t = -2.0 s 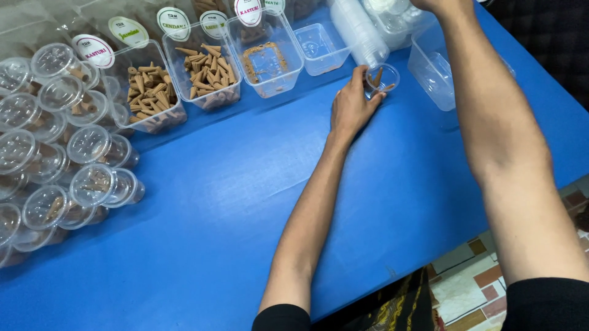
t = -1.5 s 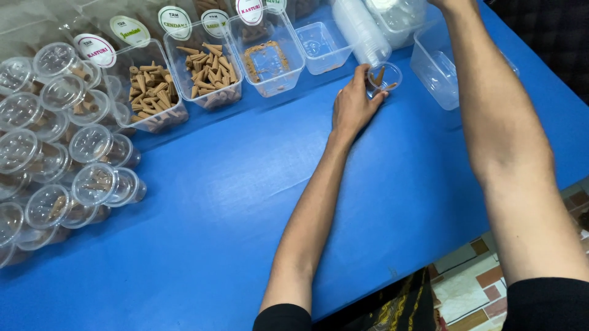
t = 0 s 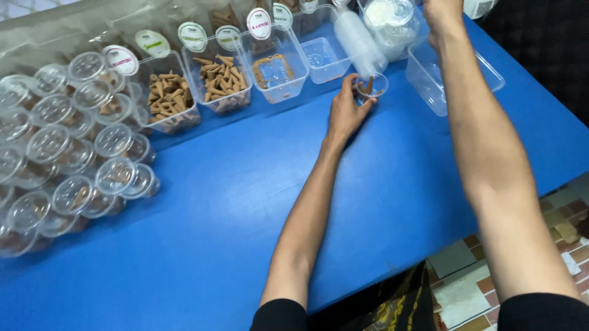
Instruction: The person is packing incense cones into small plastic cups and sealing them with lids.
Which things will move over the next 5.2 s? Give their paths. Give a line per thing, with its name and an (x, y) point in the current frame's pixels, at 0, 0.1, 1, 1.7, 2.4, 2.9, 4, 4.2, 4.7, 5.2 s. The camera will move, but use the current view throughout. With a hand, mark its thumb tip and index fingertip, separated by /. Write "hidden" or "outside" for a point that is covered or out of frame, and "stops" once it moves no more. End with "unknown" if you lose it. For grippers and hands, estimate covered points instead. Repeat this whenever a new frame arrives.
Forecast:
clear plastic cup with incense cones: (371, 86) (355, 90) (254, 116) stops
clear round plastic lid: hidden hidden (263, 111) (260, 114) (269, 130) stops
left hand: (372, 104)/(355, 77) (359, 105)/(341, 76) (268, 134)/(236, 103) (247, 119)/(247, 116) (262, 123)/(262, 119) (258, 121)/(259, 119) (262, 128)/(258, 135) (262, 128)/(259, 134) (265, 131)/(257, 136) (262, 124)/(258, 136)

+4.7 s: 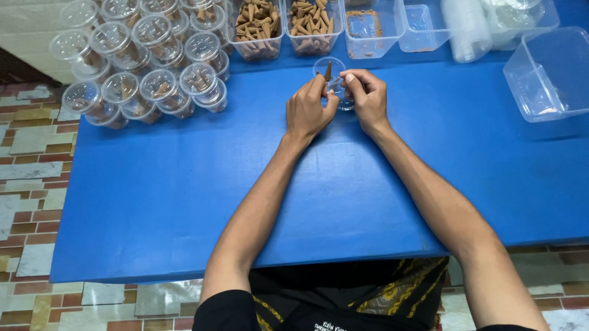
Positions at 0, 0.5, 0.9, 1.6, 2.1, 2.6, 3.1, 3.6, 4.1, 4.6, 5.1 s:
clear plastic cup with incense cones: (329, 71) (329, 71) (329, 71) (329, 71) (329, 71) (329, 71) (329, 71) (326, 74) (336, 80) (333, 82) (333, 84)
clear round plastic lid: (341, 93) (339, 94) (341, 91) (338, 93) (339, 90) (339, 95) (345, 88) (365, 72) (356, 68) (336, 78) (334, 80)
left hand: (333, 93)/(323, 96) (332, 85)/(324, 96) (329, 86)/(321, 96) (330, 85)/(322, 95) (327, 86)/(318, 95) (332, 88)/(321, 97) (328, 84)/(320, 87) (330, 87)/(318, 70) (339, 96)/(324, 63) (337, 96)/(325, 63) (334, 97)/(324, 71)
right hand: (347, 77)/(339, 75) (337, 81)/(330, 79) (348, 73)/(339, 72) (340, 79)/(334, 76) (346, 74)/(339, 70) (335, 83)/(328, 80) (353, 70)/(343, 67) (379, 60)/(374, 44) (361, 65)/(352, 54) (337, 85)/(329, 70) (336, 95)/(327, 75)

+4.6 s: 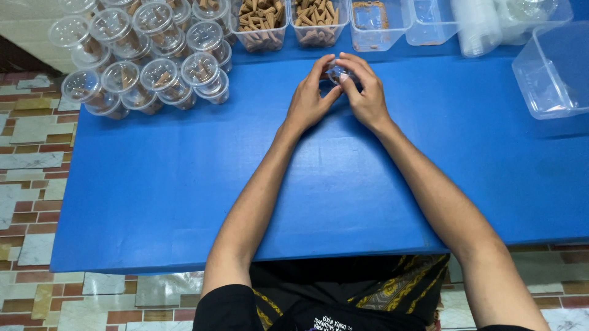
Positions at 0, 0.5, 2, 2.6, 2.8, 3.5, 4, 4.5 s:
left hand: (342, 90)/(332, 56) (340, 91)/(331, 64) (334, 83)/(336, 68) (330, 81)/(332, 68) (330, 80)/(332, 68) (333, 82)/(334, 66) (334, 83)/(333, 71) (340, 83)/(334, 67)
right hand: (344, 79)/(336, 63) (343, 88)/(333, 68) (342, 80)/(340, 69) (345, 79)/(343, 64) (349, 76)/(345, 66) (346, 78)/(340, 66) (344, 83)/(346, 55) (341, 80)/(341, 60)

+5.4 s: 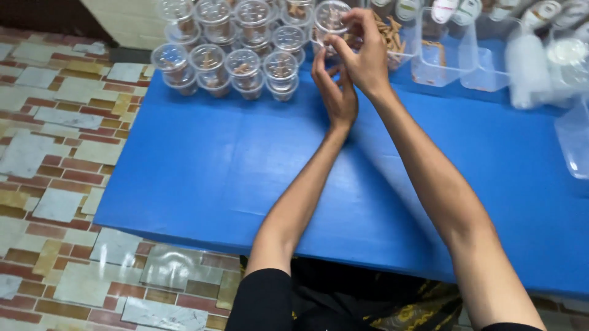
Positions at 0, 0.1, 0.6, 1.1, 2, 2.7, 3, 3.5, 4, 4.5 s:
clear plastic cup with incense cones: (333, 22) (311, 16) (294, 19) stops
clear round plastic lid: (332, 17) (310, 11) (292, 14) stops
small clear plastic cup: hidden hidden hidden hidden hidden (540, 112) (537, 116) (511, 113) (395, 94) (375, 84)
left hand: (346, 69)/(327, 51) (341, 72)/(322, 52) (334, 70)/(321, 53) (376, 87)/(368, 67) (520, 120)/(527, 92) (525, 126)/(536, 100) (527, 128)/(540, 104) (498, 100)/(503, 98) (387, 85)/(387, 80) (379, 95)/(365, 68)
right hand: (330, 42)/(344, 20) (312, 33)/(322, 13) (293, 38)/(303, 19) (361, 60)/(368, 41) (538, 118)/(571, 104) (541, 119)/(570, 107) (539, 120)/(565, 104) (527, 118)/(537, 104) (390, 110)/(408, 85) (389, 103)/(393, 80)

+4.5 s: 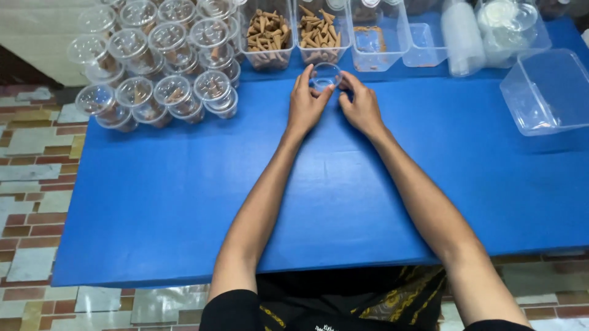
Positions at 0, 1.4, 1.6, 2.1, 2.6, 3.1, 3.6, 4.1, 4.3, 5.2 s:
brown incense cone: hidden hidden (324, 65) (330, 79) (329, 79) hidden hidden hidden hidden hidden
right hand: (342, 95)/(340, 71) (338, 25)/(338, 20) (335, 54)/(330, 47) (334, 78)/(332, 68) (334, 75)/(331, 69) (334, 27)/(334, 23) (333, 33)/(325, 21) (341, 63)/(335, 62) (338, 71)/(333, 65) (328, 43)/(324, 40)

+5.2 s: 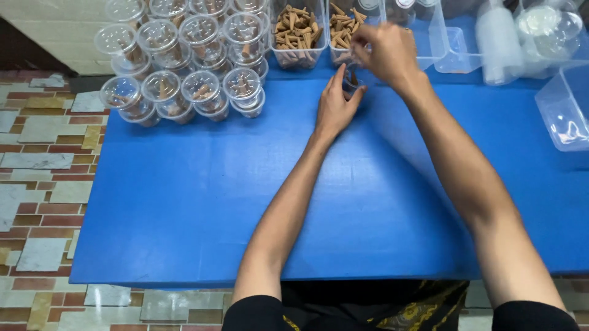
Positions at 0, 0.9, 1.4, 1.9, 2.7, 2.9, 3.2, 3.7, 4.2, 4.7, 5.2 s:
brown incense cone: hidden hidden (354, 25) (369, 83) (359, 81) (363, 84) (363, 84) (363, 84) hidden hidden hidden
left hand: (364, 89)/(341, 67) (366, 92)/(345, 69) (365, 91)/(344, 68) (366, 91)/(346, 68) (368, 92)/(347, 68) (368, 92)/(346, 69) (367, 92)/(346, 70) (367, 91)/(345, 69) (370, 94)/(350, 69) stops
right hand: (358, 44)/(356, 40) (349, 23)/(346, 22) (358, 23)/(361, 25) (374, 79)/(377, 73) (372, 77)/(369, 75) (368, 47)/(368, 42) (355, 40)/(348, 34) (349, 39)/(345, 32) (378, 80)/(374, 73) (372, 87)/(368, 82) (372, 107)/(380, 76)

